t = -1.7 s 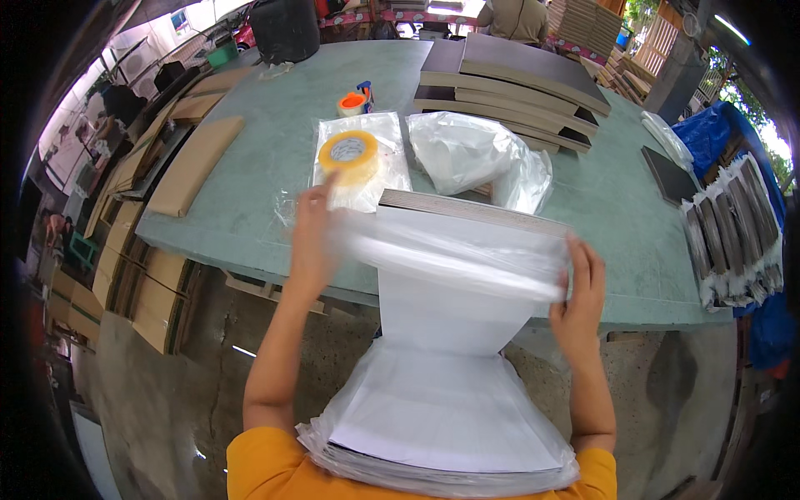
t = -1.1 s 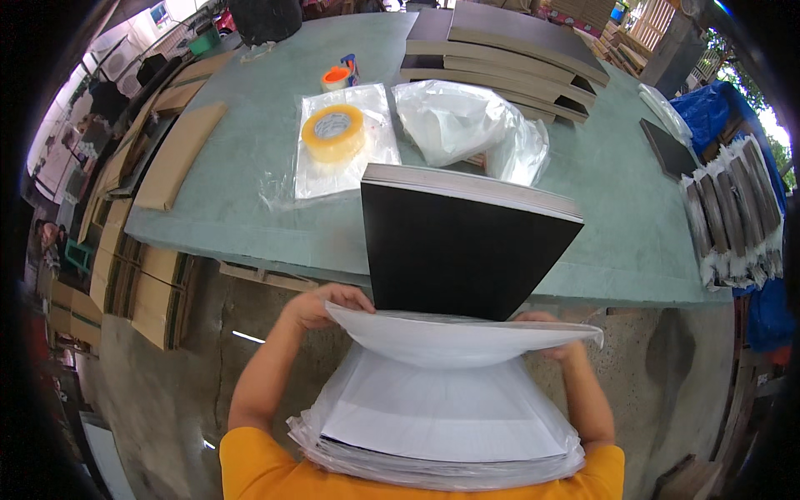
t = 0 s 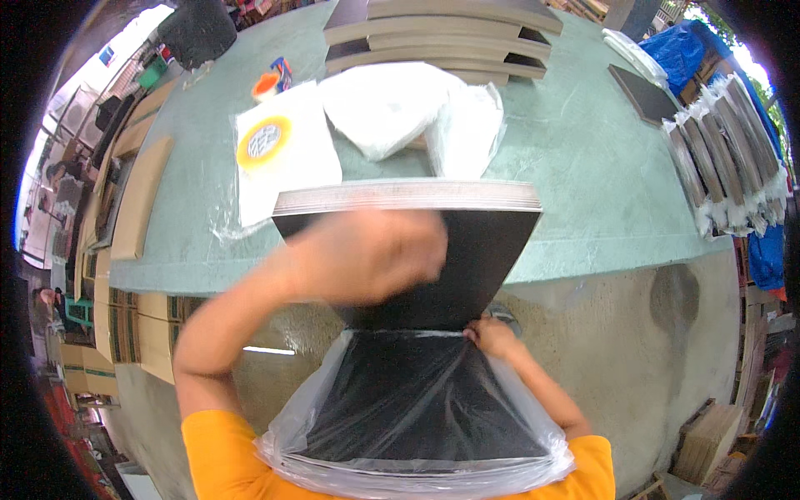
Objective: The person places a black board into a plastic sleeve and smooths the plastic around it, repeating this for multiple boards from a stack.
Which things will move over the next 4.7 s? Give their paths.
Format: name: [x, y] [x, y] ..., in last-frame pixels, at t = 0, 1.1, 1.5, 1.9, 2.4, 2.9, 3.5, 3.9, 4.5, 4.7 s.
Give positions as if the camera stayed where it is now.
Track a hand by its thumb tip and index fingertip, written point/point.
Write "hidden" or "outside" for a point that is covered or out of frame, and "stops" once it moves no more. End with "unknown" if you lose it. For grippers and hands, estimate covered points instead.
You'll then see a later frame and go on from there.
black and white board: [415, 400] [417, 431] stops
clear plastic sleeve: [415, 400] [417, 431] stops
bunch of clear plastic sleeves: [406, 110] [429, 86] [409, 85] [352, 51] [353, 337] [412, 297] [415, 290] [277, 317] [238, 295] [299, 311]
clear plastic sleeve: hidden hidden hidden hidden hidden hidden hidden [413, 321] [385, 298] [444, 379]
left hand: [425, 270]/[432, 255] [423, 49]/[410, 46] [414, 6]/[404, 4] outside [380, 359]/[371, 352] [328, 259]/[342, 258] [409, 316]/[410, 296] [233, 291]/[228, 285] [332, 322]/[310, 301] [426, 389]/[426, 371]
right hand: [467, 335]/[470, 328] [530, 298]/[530, 297] [530, 186]/[518, 181] [539, 373]/[519, 335] [417, 391]/[411, 343] [543, 282]/[466, 298] [517, 274]/[506, 274] [492, 307]/[487, 306] [467, 346]/[466, 342] [460, 381]/[465, 345]

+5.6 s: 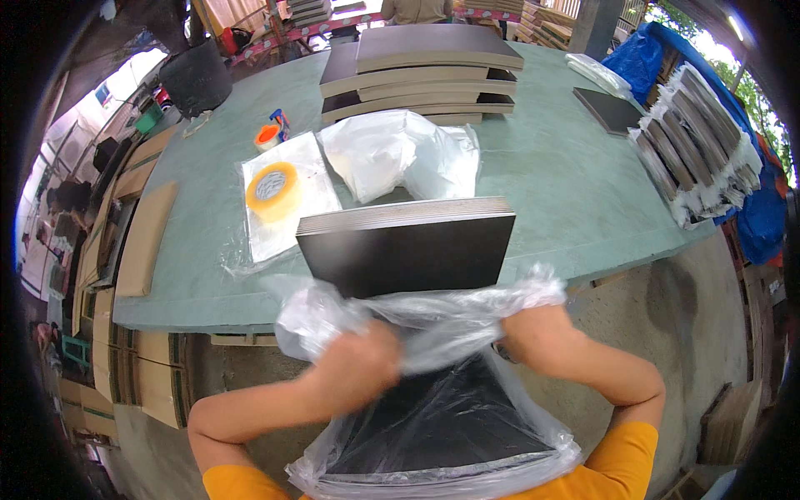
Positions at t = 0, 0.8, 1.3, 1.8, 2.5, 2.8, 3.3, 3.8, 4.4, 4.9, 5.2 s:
black and white board: [410, 269] [410, 269] [395, 297] [439, 364] [440, 419] [438, 396] [429, 425] stops
bunch of clear plastic sleeves: [310, 319] [277, 337] [256, 348] [334, 392] [318, 412] [313, 395] [305, 369] [444, 284] [464, 298] [418, 314] [412, 304]
clear plastic sleeve: [444, 322] [457, 337] [400, 289] [441, 362] [441, 413] [439, 396] [441, 417] [431, 426] stops
left hand: [384, 382]/[388, 371] [352, 407]/[351, 393] [291, 291]/[306, 243] [337, 358]/[351, 361] [352, 380]/[358, 377] [363, 361]/[357, 349] [412, 374]/[409, 374] [425, 399]/[441, 343] [443, 316]/[431, 256] [395, 307]/[402, 265] [391, 300]/[395, 253]
right hand: [511, 337]/[511, 314] [542, 272]/[542, 253] [552, 270]/[527, 229] [496, 343]/[487, 344] [496, 328]/[492, 333] [484, 333]/[489, 327] [452, 385]/[443, 374] [441, 311]/[440, 271] [460, 311]/[457, 273] [518, 319]/[477, 284] [526, 316]/[511, 308]

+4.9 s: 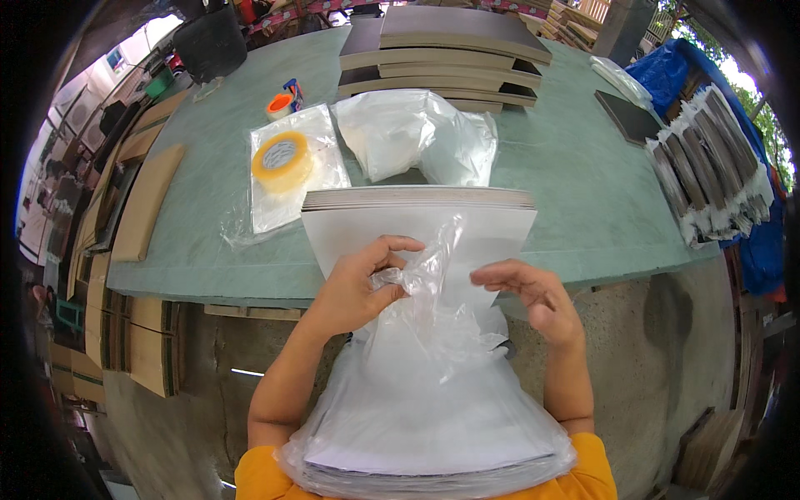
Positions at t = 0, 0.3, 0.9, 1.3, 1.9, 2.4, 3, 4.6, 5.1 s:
black and white board: [422, 256] [422, 256] [422, 256] [422, 256] [422, 256] [422, 256] [422, 256] [422, 256] [408, 271]
bunch of clear plastic sleeves: [425, 300] [420, 289] [448, 320] [427, 323] [347, 313] [301, 322] [293, 351] [290, 332] [297, 332]
clear plastic sleeve: hidden hidden hidden hidden [449, 325] [444, 316] [442, 330] [467, 311] [406, 267]
left hand: [402, 291]/[414, 248] [397, 283]/[407, 235] [412, 305]/[411, 285] [419, 300]/[415, 283] [415, 315]/[404, 307] [394, 298]/[386, 295] [446, 336]/[447, 301] [371, 389]/[360, 380] [294, 277]/[315, 216]
right hand: [532, 316]/[491, 275] [541, 314]/[522, 303] [501, 279]/[491, 288] [473, 293]/[475, 301] [481, 284]/[470, 289] [497, 266]/[483, 281] [435, 330]/[444, 247] [560, 261]/[558, 234] [555, 276]/[534, 229]

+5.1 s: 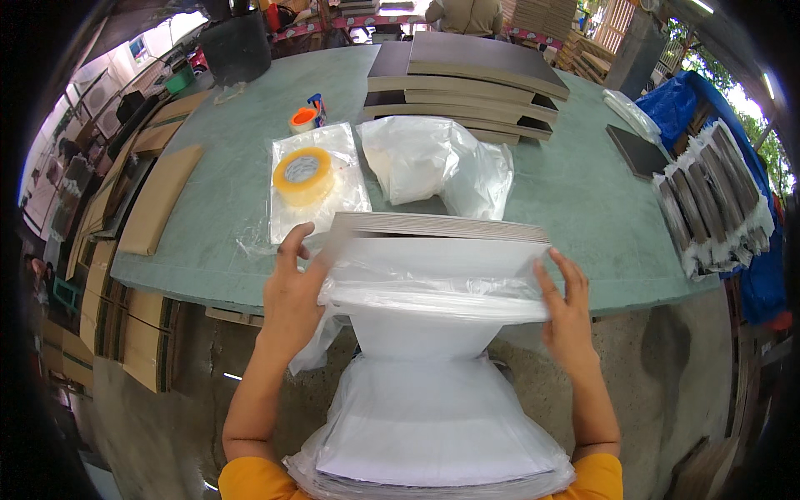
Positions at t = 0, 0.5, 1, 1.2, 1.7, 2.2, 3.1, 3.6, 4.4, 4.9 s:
black and white board: [431, 294] [446, 327] [426, 410] [450, 432] stops
black and white board: hidden [470, 282] [470, 282] [470, 282] [470, 282] [451, 290] [459, 276] stops
bunch of clear plastic sleeves: [315, 344] [305, 344] [318, 375] [323, 387] [282, 364] [317, 359] [452, 326] [457, 323] [311, 313] [392, 352]
clear plastic sleeve: [431, 290] [453, 317] [426, 411] [450, 432] stops
left hand: [314, 291]/[344, 235] [306, 318]/[307, 285] [356, 352]/[349, 342] [354, 399]/[367, 375] [368, 351]/[353, 336] [378, 382]/[365, 368] [489, 312]/[496, 258] [437, 291]/[416, 236] [202, 310]/[201, 310] [349, 280]/[343, 277]
right hand: [560, 305]/[544, 261] [558, 322]/[552, 296] [480, 348]/[484, 341] [514, 394]/[491, 398] [476, 349]/[478, 344] [470, 374]/[475, 370] [451, 323]/[446, 314] [510, 374]/[485, 329] [564, 308]/[550, 298] [550, 303]/[540, 312]

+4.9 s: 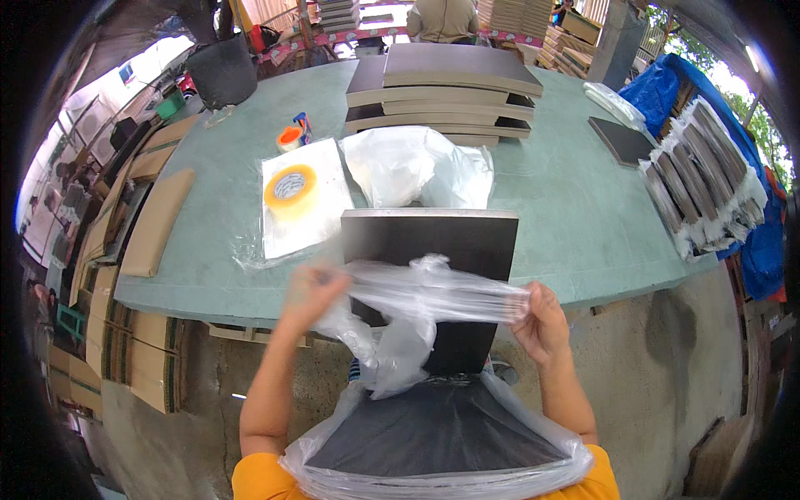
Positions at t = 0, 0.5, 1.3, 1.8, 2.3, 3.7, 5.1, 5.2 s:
black and white board: [428, 281] [428, 281] [428, 281] [428, 281] [449, 287] [428, 420] [435, 417] [436, 422]
bunch of clear plastic sleeves: [388, 350] [407, 300] [323, 284] [293, 288] [328, 321] [307, 354] [311, 366] [329, 382]
clear plastic sleeve: [438, 294] [534, 315] [452, 308] [439, 322] [469, 257] [430, 419] [435, 417] [436, 422]
left hand: [344, 283]/[339, 281] [455, 336]/[455, 334] [352, 325]/[353, 317] [333, 341]/[333, 336] [324, 253]/[335, 212] [360, 384]/[363, 379] [365, 358]/[356, 350] [357, 348]/[347, 343]
right hand: [534, 293]/[525, 303] [515, 322]/[499, 303] [516, 355]/[517, 342] [507, 367]/[505, 356] [540, 270]/[533, 225] [485, 373]/[485, 372] [470, 362]/[477, 352] [490, 357]/[495, 351]

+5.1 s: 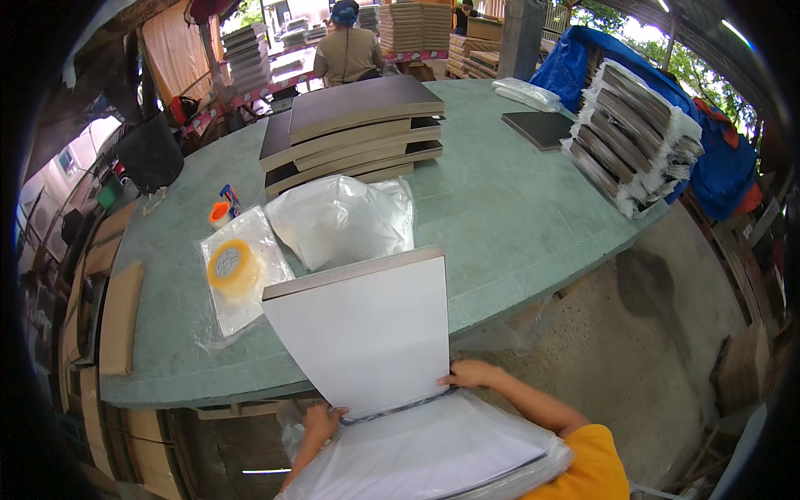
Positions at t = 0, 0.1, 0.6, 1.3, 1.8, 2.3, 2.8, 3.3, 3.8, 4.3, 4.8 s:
black and white board: [369, 340] [369, 340] [369, 340] [369, 340] [369, 340] [369, 340] [369, 340] [369, 340] [369, 343] [428, 443] [420, 456]
bunch of clear plastic sleeves: [294, 431] [313, 442] [297, 425] [376, 364] [379, 356] [390, 355] [410, 399] [413, 343] [359, 313] [426, 443] [418, 455]
left hand: [340, 411]/[330, 405] [327, 404]/[317, 402] [405, 394]/[404, 382] [347, 339]/[341, 339] [347, 353]/[338, 364] [388, 365]/[391, 360] [360, 394]/[370, 398] [353, 432]/[341, 424] [262, 348]/[271, 310] [340, 428]/[345, 422] [370, 448]/[375, 438]
right hand: [439, 386]/[445, 374] [453, 378]/[459, 370] [417, 417]/[419, 406] [422, 358]/[411, 341] [434, 312]/[437, 320] [413, 333]/[411, 316] [450, 441]/[456, 433] [468, 289]/[454, 270] [480, 297]/[454, 272] [460, 384]/[460, 382] [429, 433]/[416, 422]

